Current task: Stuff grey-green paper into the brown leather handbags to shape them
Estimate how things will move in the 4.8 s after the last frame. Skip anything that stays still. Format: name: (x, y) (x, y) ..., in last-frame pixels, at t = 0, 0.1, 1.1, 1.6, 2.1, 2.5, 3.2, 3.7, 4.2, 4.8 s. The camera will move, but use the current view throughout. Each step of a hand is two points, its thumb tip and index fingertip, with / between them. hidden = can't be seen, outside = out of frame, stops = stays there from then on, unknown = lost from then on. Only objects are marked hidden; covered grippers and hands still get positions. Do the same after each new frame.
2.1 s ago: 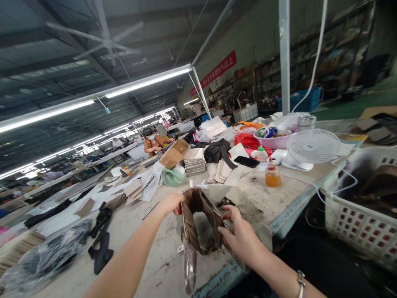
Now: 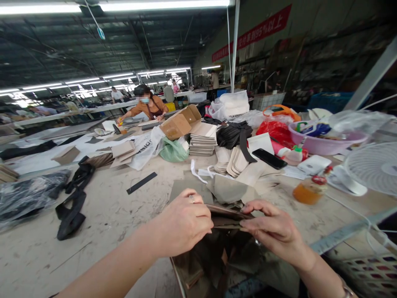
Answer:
brown leather handbag: (214, 252) (214, 252) (219, 241) (219, 242) (219, 243) (216, 244) (218, 241) (217, 242) (216, 242) (216, 239)
left hand: (212, 228)/(210, 232) (212, 229)/(211, 233) (211, 199)/(204, 207) (213, 196)/(205, 203) (213, 197)/(205, 204) (212, 198)/(206, 204) (209, 203)/(206, 204) (208, 194)/(204, 197) (208, 193)/(204, 196) (190, 207)/(197, 187)
right hand: (252, 225)/(243, 226) (251, 225)/(243, 226) (242, 210)/(236, 205) (240, 212)/(237, 194) (237, 208)/(236, 217) (224, 204)/(225, 209) (231, 205)/(244, 217) (229, 207)/(242, 222) (223, 213)/(224, 201) (219, 198)/(230, 208)

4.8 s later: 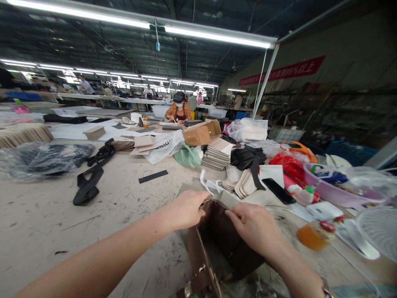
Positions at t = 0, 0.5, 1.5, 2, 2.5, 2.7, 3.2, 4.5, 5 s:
brown leather handbag: (220, 247) (222, 251) (229, 246) (227, 244) (226, 241) (227, 242) (226, 242) (227, 261) (232, 253)
left hand: (203, 211)/(211, 195) (210, 211)/(218, 207) (215, 201)/(228, 206) (217, 199)/(228, 203) (214, 198)/(221, 196) (214, 197)/(220, 194) (215, 198)/(220, 197) (219, 210)/(224, 209) (214, 208)/(219, 200)
right hand: (230, 211)/(237, 223) (234, 219)/(243, 234) (239, 210)/(241, 219) (232, 202)/(230, 199) (229, 203)/(236, 211) (240, 191)/(233, 211) (225, 201)/(231, 210) (248, 252)/(247, 230) (237, 211)/(232, 206)

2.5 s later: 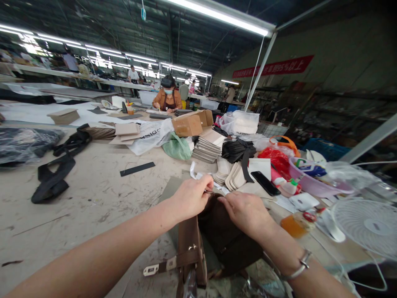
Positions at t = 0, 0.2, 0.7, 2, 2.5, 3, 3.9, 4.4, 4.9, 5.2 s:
brown leather handbag: (217, 240) (218, 241) (216, 241) (218, 263) (223, 253) (230, 249) (234, 246) (227, 241) (237, 244) (241, 247)
left hand: (206, 194)/(213, 191) (206, 193)/(211, 189) (206, 194)/(212, 193) (210, 207)/(216, 205) (205, 205)/(211, 196) (213, 201)/(219, 199) (217, 199)/(221, 200) (216, 205)/(221, 198) (220, 198)/(212, 205) (223, 201)/(216, 208)
right hand: (221, 198)/(227, 206) (234, 187)/(225, 207) (217, 197)/(222, 206) (241, 254)/(240, 228) (230, 207)/(224, 202) (236, 206)/(231, 204) (230, 204)/(227, 202) (229, 201)/(234, 207) (230, 201)/(234, 208) (233, 209)/(226, 195)

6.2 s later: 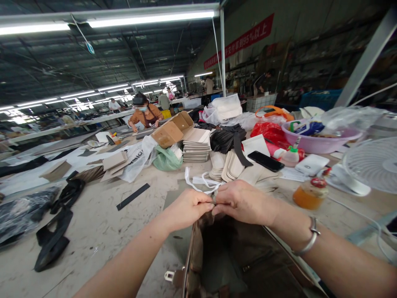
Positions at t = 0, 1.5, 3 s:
left hand: (212, 207)/(209, 218) (207, 237)/(205, 199) (180, 213)/(184, 205)
right hand: (214, 211)/(225, 212) (207, 198)/(213, 204) (291, 258)/(271, 230)

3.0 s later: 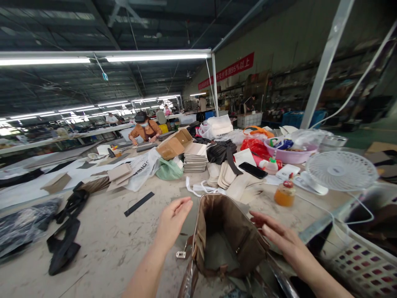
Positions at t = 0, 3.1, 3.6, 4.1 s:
brown leather handbag: (225, 240) (225, 240) (201, 240) (170, 241)
right hand: (263, 226)/(253, 214) (259, 193)/(252, 197) unknown

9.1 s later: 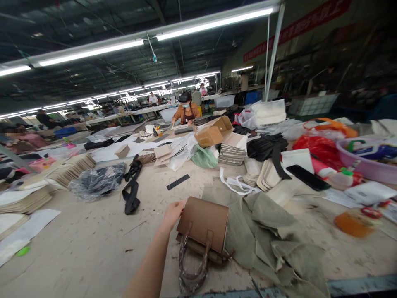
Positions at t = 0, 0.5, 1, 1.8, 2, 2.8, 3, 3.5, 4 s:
brown leather handbag: (203, 228) (228, 257) (256, 292) (263, 292) (262, 291) (262, 294) (262, 293) (261, 286) (256, 283)
metal scissors: hidden (312, 290) outside outside outside outside outside outside outside
left hand: (185, 198)/(186, 205) (216, 232)/(209, 242) outside outside outside outside outside outside outside

